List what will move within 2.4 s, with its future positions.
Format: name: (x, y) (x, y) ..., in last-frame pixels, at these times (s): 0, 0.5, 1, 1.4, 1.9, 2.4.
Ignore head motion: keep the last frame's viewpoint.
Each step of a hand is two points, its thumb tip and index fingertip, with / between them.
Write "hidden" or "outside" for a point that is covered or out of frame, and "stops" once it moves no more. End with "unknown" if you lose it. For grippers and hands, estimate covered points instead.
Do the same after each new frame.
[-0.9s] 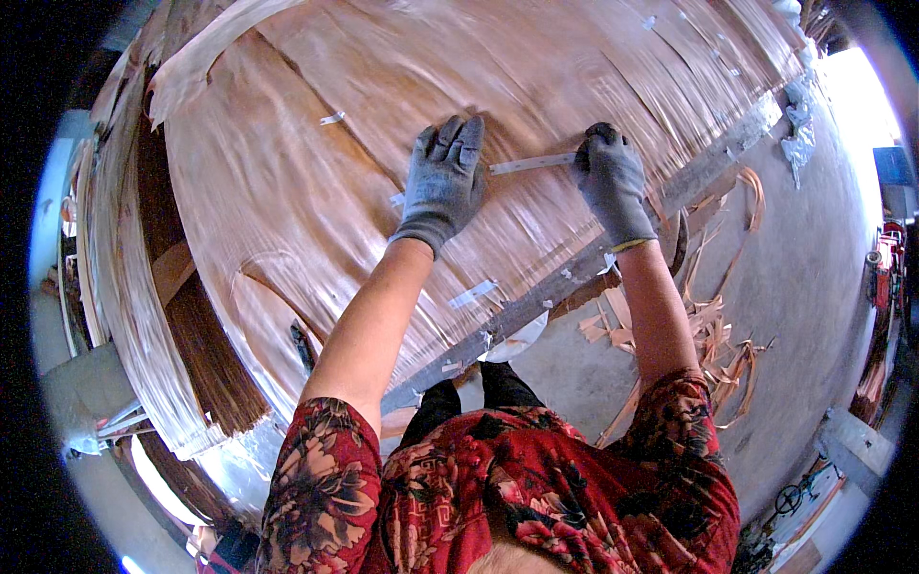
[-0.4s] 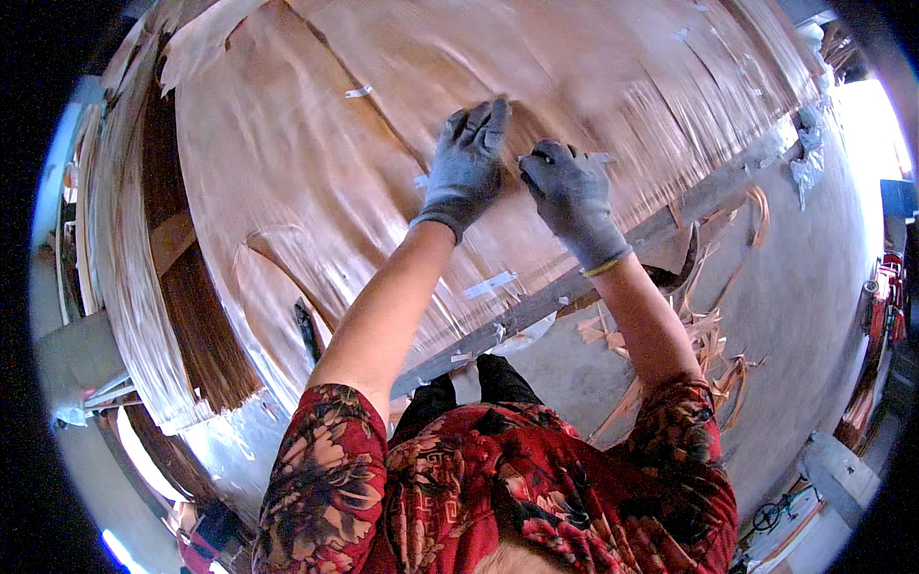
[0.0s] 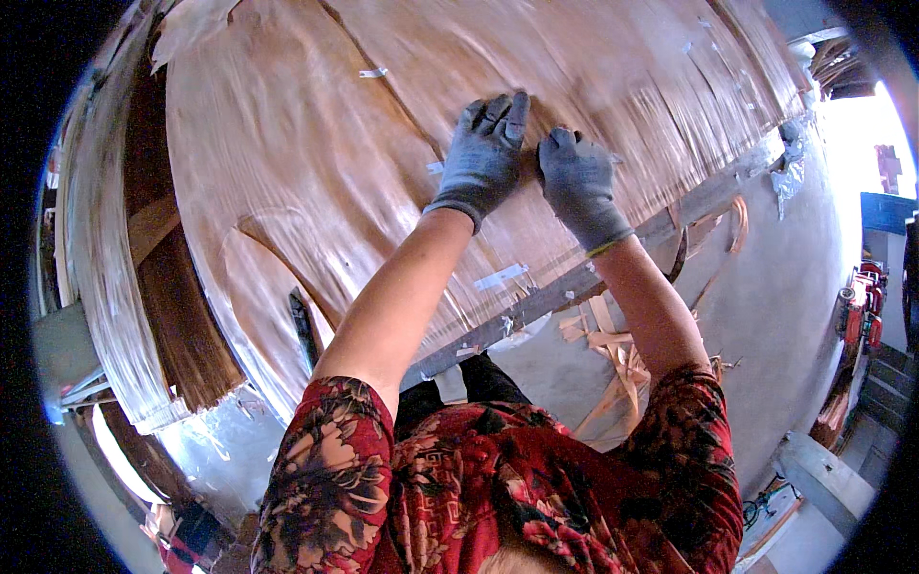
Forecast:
white tape strip: (613, 158) (591, 157) (570, 156) (562, 153) (714, 190) (619, 219)
left hand: (520, 145)/(521, 97) (516, 141)/(524, 96) (508, 141)/(521, 98) (509, 141)/(520, 99) (495, 152)/(508, 102) (591, 252)/(600, 187)
right hand: (544, 157)/(548, 154) (549, 157)/(556, 152) (584, 136)/(587, 136) (571, 141)/(579, 140) (722, 189)/(712, 186) (637, 223)/(635, 210)

